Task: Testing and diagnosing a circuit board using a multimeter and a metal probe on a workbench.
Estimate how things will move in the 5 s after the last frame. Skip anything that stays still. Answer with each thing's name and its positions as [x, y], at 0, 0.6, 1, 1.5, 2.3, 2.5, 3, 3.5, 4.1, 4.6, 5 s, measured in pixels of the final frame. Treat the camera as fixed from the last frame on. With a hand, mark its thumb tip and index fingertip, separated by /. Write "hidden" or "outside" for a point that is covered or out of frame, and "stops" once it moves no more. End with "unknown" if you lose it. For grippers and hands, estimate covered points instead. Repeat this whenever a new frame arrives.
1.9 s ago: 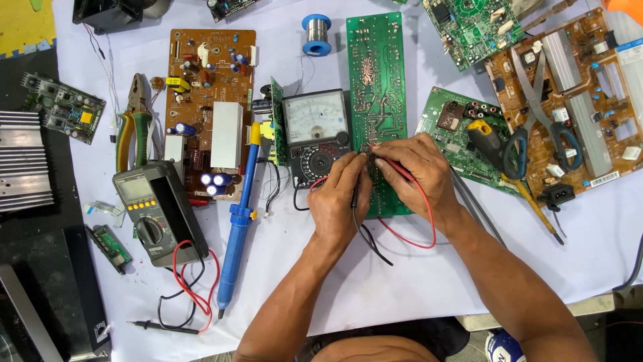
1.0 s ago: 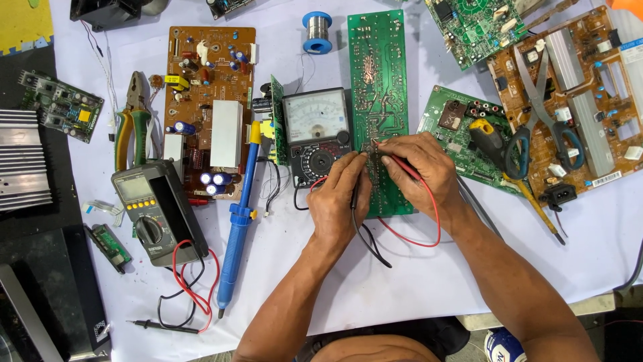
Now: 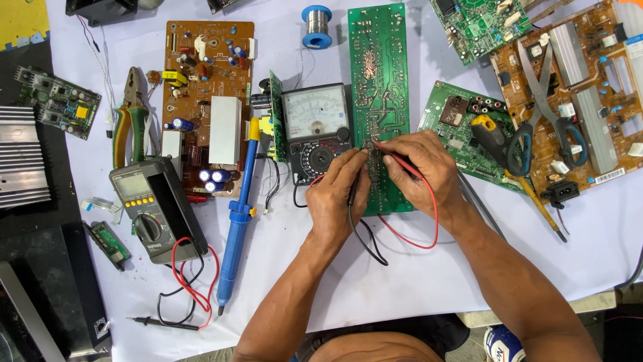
red multimeter probe: [400, 161] [409, 173] [410, 178] [412, 174] [411, 170] [410, 166] [408, 166] [408, 164] [411, 176] stops
left hand: [364, 164]/[371, 156] [367, 170]/[372, 165] [366, 177]/[373, 171] [366, 174]/[370, 168] [367, 173]/[372, 166] [365, 169]/[370, 162] [366, 169]/[371, 162] [366, 163]/[371, 156] [365, 173]/[371, 169] [363, 179]/[369, 175] [360, 176]/[368, 170]
right hand: [383, 155]/[381, 144] [390, 166]/[386, 160] [389, 171]/[388, 166] [395, 165]/[392, 161] [393, 163]/[392, 157] [395, 160]/[393, 151] [390, 159]/[390, 149] [393, 156]/[393, 146] [392, 170]/[388, 166] [397, 169]/[394, 166] [396, 166]/[393, 163]

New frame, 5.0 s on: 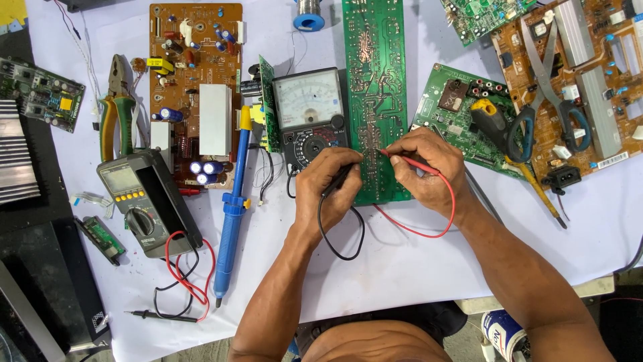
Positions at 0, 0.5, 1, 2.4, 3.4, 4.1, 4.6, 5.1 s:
red multimeter probe: [410, 161] [411, 161] [410, 163] [328, 176] [337, 176] [336, 170] stops
black multimeter probe: [339, 179] [341, 180] [338, 179] [317, 196] [360, 182] stops
long metal tweezers: [479, 192] [479, 192] [479, 192] [479, 192] [447, 171] [475, 165] [471, 170] [464, 173]
left hand: [355, 166]/[363, 159] [361, 169]/[368, 164] [357, 170]/[364, 164] [345, 163]/[346, 149] [361, 168]/[366, 166] stops
right hand: [393, 155]/[390, 151] [394, 156]/[392, 153] [394, 159]/[389, 156] [415, 182]/[421, 165] [391, 144]/[395, 134] [394, 140]/[387, 133] [384, 146]/[378, 142] [384, 148]/[381, 141]

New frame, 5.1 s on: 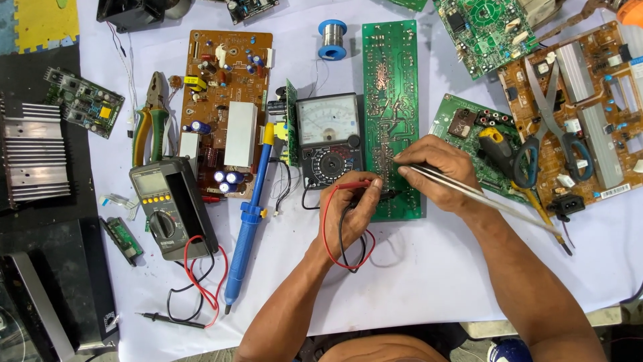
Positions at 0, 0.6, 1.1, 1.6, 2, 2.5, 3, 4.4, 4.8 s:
red multimeter probe: [353, 185] [354, 185] [355, 188] [354, 188] [360, 204] [359, 203] [359, 203] [329, 198] [332, 200]
black multimeter probe: [373, 198] [372, 199] [374, 200] [372, 200] [359, 211] [358, 211] [358, 211] [344, 194] [343, 193]
long metal tweezers: [474, 195] [466, 197] [452, 191] [463, 190] [460, 196] [453, 198] [462, 192] [477, 190] [480, 190]
left hand: [375, 179]/[381, 182] [377, 180]/[381, 183] [377, 181]/[383, 184] [377, 181]/[382, 184] [385, 187]/[388, 188] [384, 188]/[387, 190] [384, 187]/[387, 189] [349, 170]/[356, 176] [352, 171]/[358, 175]
right hand: [399, 168]/[397, 162] [395, 168]/[393, 161] [394, 169]/[391, 160] [392, 168]/[389, 160] [389, 170]/[387, 163] [387, 170]/[384, 164] [391, 171]/[388, 164] [399, 172]/[394, 169] [400, 174]/[398, 172]

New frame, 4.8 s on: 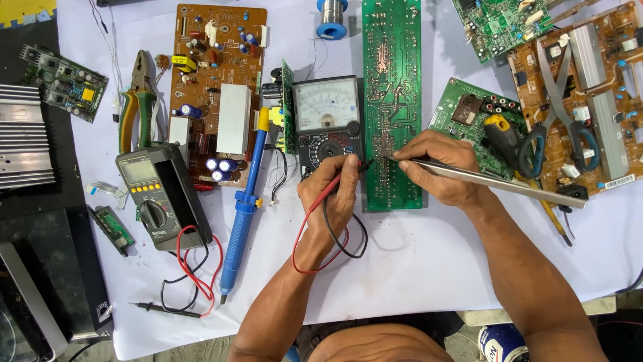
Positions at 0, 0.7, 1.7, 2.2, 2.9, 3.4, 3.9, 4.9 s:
long metal tweezers: [486, 180] [496, 171] [495, 174] [484, 177] [486, 172] [486, 176] [501, 172] [493, 176]
right hand: [401, 161]/[399, 159] [403, 164]/[401, 164] [406, 154]/[405, 155] [404, 148]/[404, 143] [406, 143]/[407, 140] [407, 143]/[407, 140] [409, 151]/[411, 150] [407, 161]/[406, 158]

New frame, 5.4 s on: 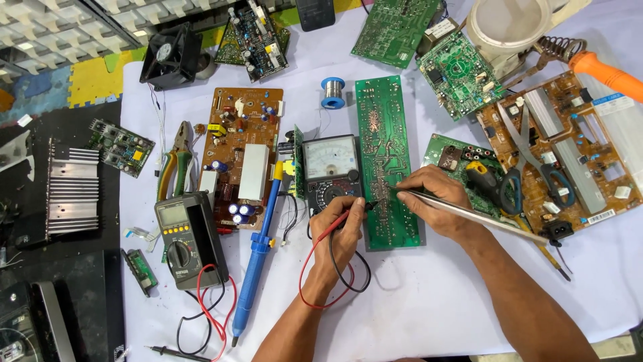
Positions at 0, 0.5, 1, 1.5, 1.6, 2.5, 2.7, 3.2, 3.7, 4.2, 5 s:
black multimeter probe: [349, 218] [350, 218] [350, 219] [350, 218] [349, 217] [336, 219] [337, 217] [344, 212] stops
long metal tweezers: [470, 214] [473, 216] [464, 222] [460, 223] [473, 216] [455, 222] [447, 226] [441, 224] [448, 225] [451, 224] [458, 224]
left hand: [361, 201]/[365, 204] [360, 200]/[365, 204] [360, 201]/[365, 204] [361, 200]/[364, 204] [359, 200]/[365, 205] [350, 195]/[353, 196] [353, 195]/[352, 194] [354, 198]/[349, 189] [356, 200]/[353, 191] stops
right hand: [400, 194]/[400, 187] [399, 199]/[398, 194] [398, 198]/[397, 191] [399, 192]/[398, 187] [399, 197]/[399, 193] [386, 202]/[385, 196] [386, 199]/[385, 193] [388, 199]/[385, 189] [389, 197]/[388, 189] [391, 196]/[391, 190] [393, 199]/[392, 193]

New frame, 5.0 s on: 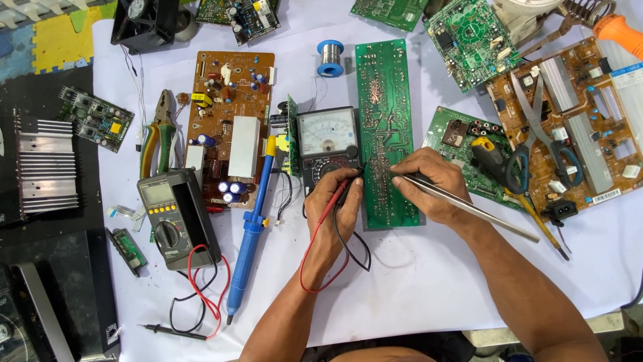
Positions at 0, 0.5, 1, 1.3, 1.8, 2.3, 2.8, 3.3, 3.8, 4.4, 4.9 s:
long metal tweezers: [464, 205] [472, 198] [472, 202] [471, 201] [459, 201] [464, 198] [473, 190] [480, 196] [476, 191] [479, 184] [465, 191]
right hand: [395, 178]/[394, 171] [398, 179]/[396, 175] [394, 186]/[393, 183] [394, 184]/[393, 182] [393, 181]/[391, 176] [391, 181]/[387, 175] [397, 186]/[395, 182] [396, 189]/[395, 188] [399, 186]/[398, 185] [400, 184]/[398, 183] [402, 165]/[402, 158]

